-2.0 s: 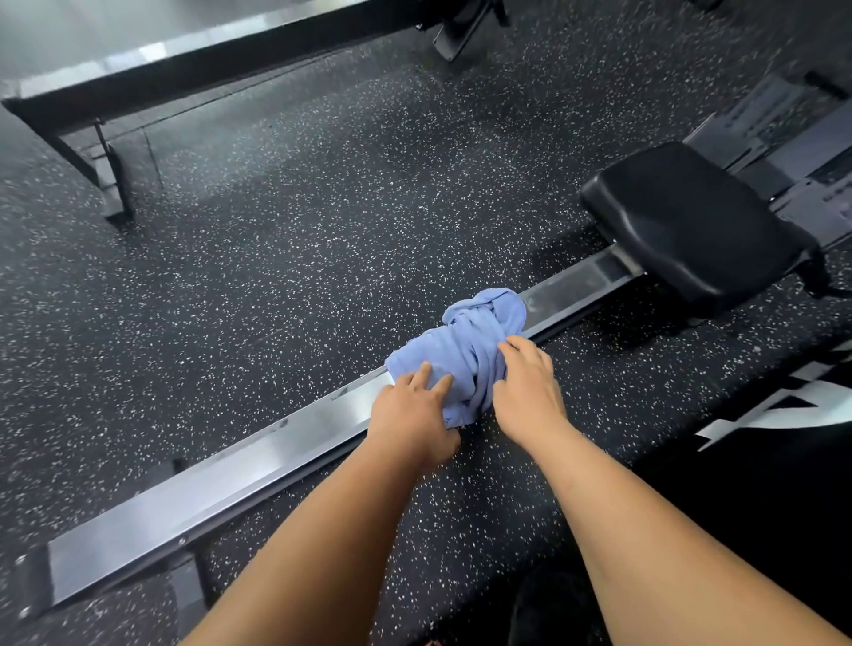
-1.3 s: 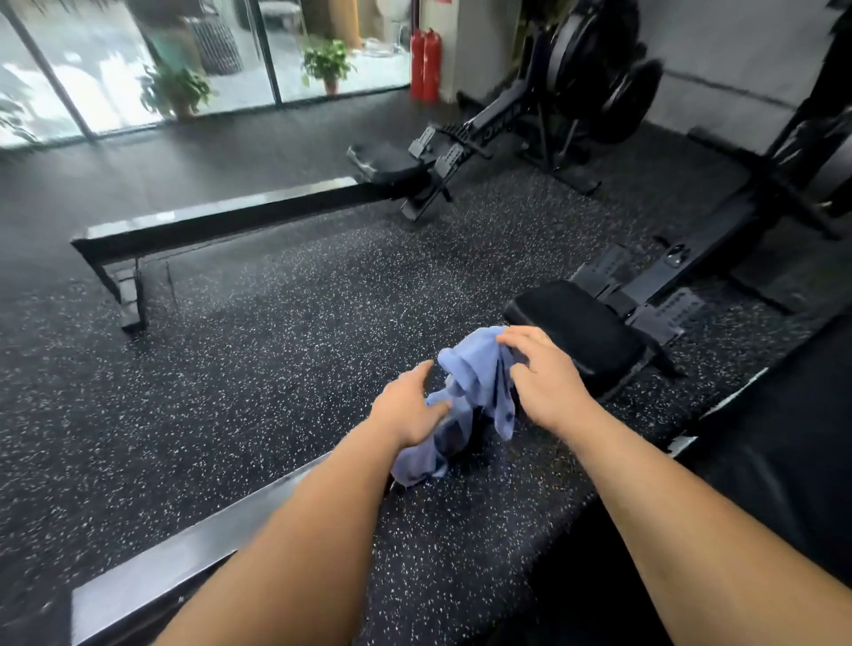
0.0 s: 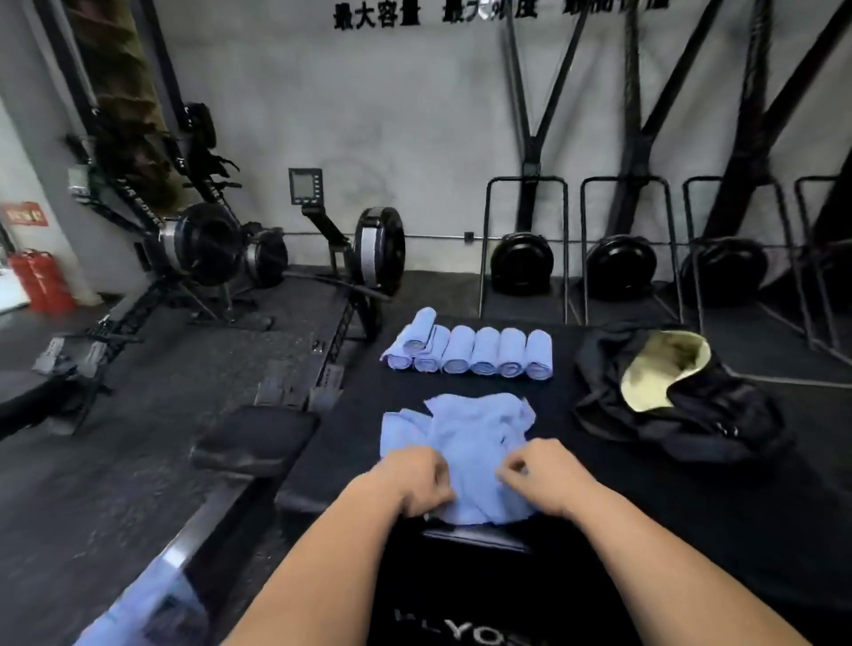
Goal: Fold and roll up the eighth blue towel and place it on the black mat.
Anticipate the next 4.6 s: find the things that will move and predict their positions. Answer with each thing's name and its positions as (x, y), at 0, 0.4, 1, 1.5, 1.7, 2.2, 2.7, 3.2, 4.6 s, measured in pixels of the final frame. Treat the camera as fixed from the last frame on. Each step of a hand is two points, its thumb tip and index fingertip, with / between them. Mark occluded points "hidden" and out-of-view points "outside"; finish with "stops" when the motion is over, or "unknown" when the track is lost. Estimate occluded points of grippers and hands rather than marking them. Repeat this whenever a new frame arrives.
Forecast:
blue towel: (469, 450) (475, 453) (490, 489) (492, 473) (494, 458) (493, 446) (490, 441) (496, 445) (497, 472)
left hand: (458, 485)/(439, 490) (467, 478)/(457, 468) (467, 451)/(450, 459) (487, 442)/(467, 430) (484, 431)/(467, 408) (482, 421)/(467, 400) (466, 443)/(458, 431) (462, 450)/(457, 453) (464, 497)/(469, 495)
right hand: (505, 467)/(529, 486) (504, 476)/(510, 476) (540, 454)/(552, 454) (508, 443)/(533, 426) (510, 435)/(531, 412) (507, 421)/(527, 401) (516, 436)/(519, 432) (541, 464)/(542, 448) (521, 485)/(527, 484)

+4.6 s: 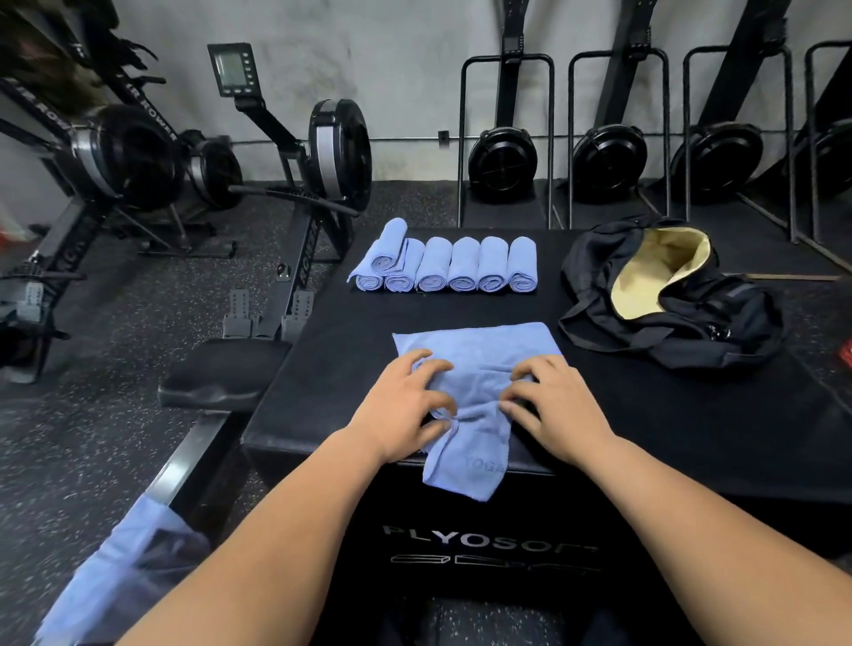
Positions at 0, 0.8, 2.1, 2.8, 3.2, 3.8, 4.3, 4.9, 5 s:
blue towel: (477, 393) (474, 380) (489, 370) (484, 367) (477, 372) (482, 366) (486, 351) (518, 266) (522, 277)
left hand: (442, 422)/(447, 418) (433, 384)/(426, 390) (405, 351)/(406, 356) (392, 331)/(396, 332) (398, 338)/(397, 336) (400, 331)/(400, 328) (393, 315)/(391, 312) (393, 212)/(389, 200) (391, 209)/(388, 200)
right hand: (503, 405)/(509, 402) (487, 390)/(491, 383) (576, 372)/(567, 349) (541, 317)/(540, 314) (542, 331)/(547, 328) (543, 320)/(544, 314) (567, 302)/(567, 302) (664, 164)/(658, 168) (673, 152)/(668, 158)

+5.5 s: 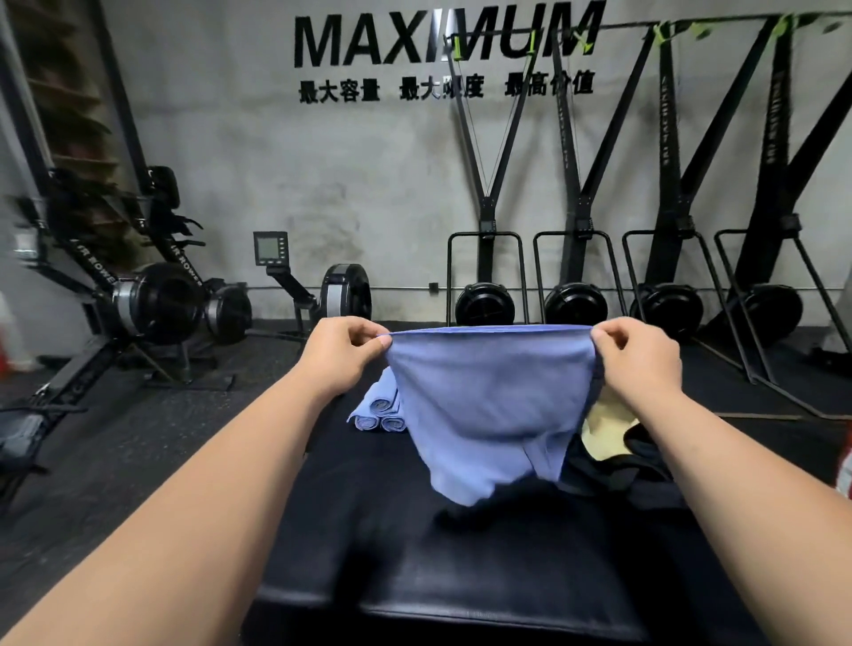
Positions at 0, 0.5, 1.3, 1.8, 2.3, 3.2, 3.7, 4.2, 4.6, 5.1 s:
blue towel: (490, 406) (482, 405) (480, 543) (466, 523) (468, 522) (477, 531) (476, 529) (473, 533) stops
left hand: (386, 340)/(386, 343) (374, 321)/(375, 321) (387, 441)/(393, 442) (425, 517)/(417, 495) (394, 572)/(379, 568) (393, 630)/(390, 597) (383, 603)/(388, 597) (377, 591)/(383, 585) (368, 582)/(371, 583) (382, 532)/(382, 534)
right hand: (594, 338)/(591, 344) (599, 322)/(596, 326) (562, 446)/(556, 452) (512, 523)/(514, 502) (569, 578)/(575, 588) (591, 615)/(590, 600) (579, 634)/(574, 601) (573, 626)/(570, 601) (580, 610)/(577, 611) (561, 533)/(565, 550)

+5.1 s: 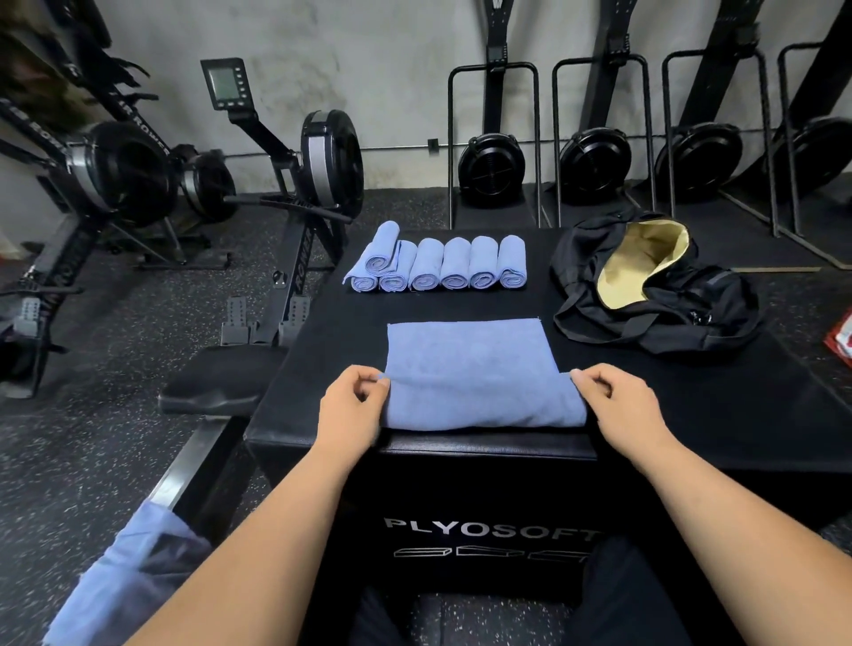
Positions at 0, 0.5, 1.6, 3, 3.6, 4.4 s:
blue towel: (475, 376) (479, 391) (480, 375) (474, 380) (473, 378) (486, 362)
left hand: (385, 381)/(385, 383) (381, 415)/(387, 398) (394, 357)/(395, 345) (452, 378)/(433, 345) (436, 379)/(425, 355) (431, 374)/(423, 352)
right hand: (573, 375)/(575, 390) (583, 428)/(569, 415) (564, 357)/(551, 341) (490, 374)/(495, 345) (488, 382)/(481, 355) (452, 357)/(465, 335)

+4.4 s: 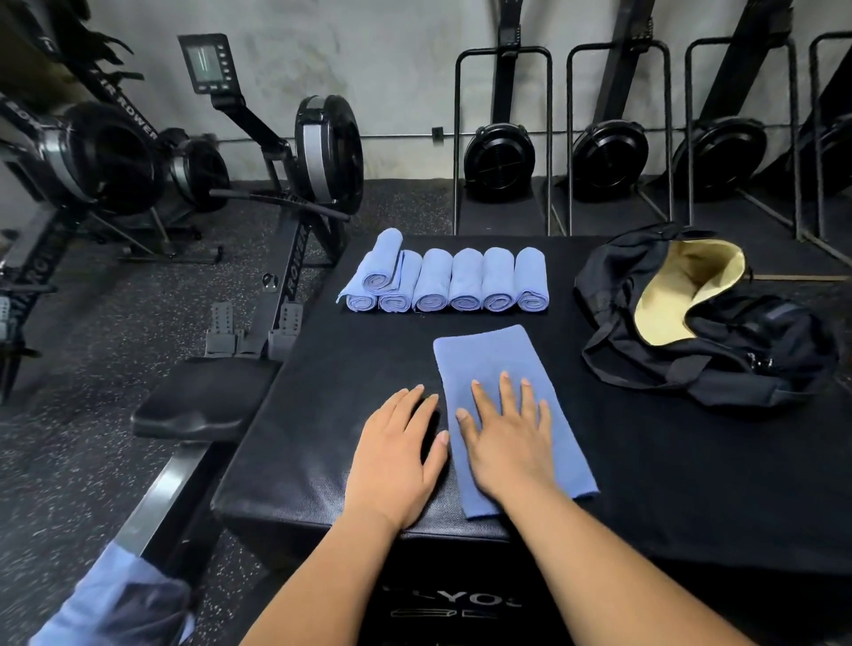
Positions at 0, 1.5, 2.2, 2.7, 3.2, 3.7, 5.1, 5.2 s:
left hand: (440, 432)/(430, 400) (475, 480)/(465, 472) (465, 469)/(462, 466) (456, 455)/(449, 467) (455, 457)/(455, 451) (456, 473)/(454, 449) (451, 463)/(449, 441) (448, 456)/(446, 437)
right hand: (465, 408)/(479, 377) (543, 505)/(549, 485) (548, 492)/(557, 476) (563, 465)/(572, 471) (565, 467)/(564, 460) (563, 483)/(564, 458) (563, 470)/(566, 442) (565, 462)/(567, 439)

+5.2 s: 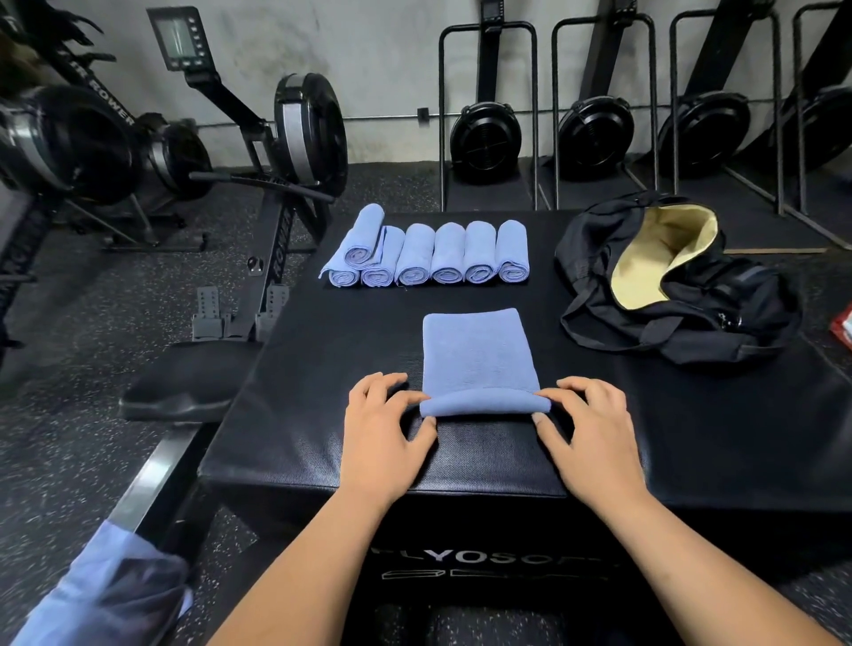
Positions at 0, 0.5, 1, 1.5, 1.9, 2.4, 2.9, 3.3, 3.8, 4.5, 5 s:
blue towel: (479, 368) (483, 387) (483, 382) (484, 386) (485, 399) (484, 392) (484, 398) (486, 405) (485, 402) (441, 406) (425, 403)
left hand: (429, 417)/(426, 401) (429, 411)/(418, 412) (429, 407)/(428, 398) (426, 411)/(426, 402) (427, 406)/(422, 405) (433, 409)/(429, 391) (428, 410)/(423, 401) (429, 400)/(413, 398) (431, 384)/(402, 371) (430, 408)/(414, 361) (433, 411)/(409, 344)
right hand: (541, 419)/(543, 398) (539, 417)/(551, 419) (546, 408)/(540, 398) (543, 421)/(542, 400) (541, 416)/(549, 414) (543, 409)/(542, 386) (536, 411)/(542, 402) (539, 398)/(548, 376) (532, 397)/(537, 395) (462, 429)/(458, 414) (439, 442)/(432, 431)

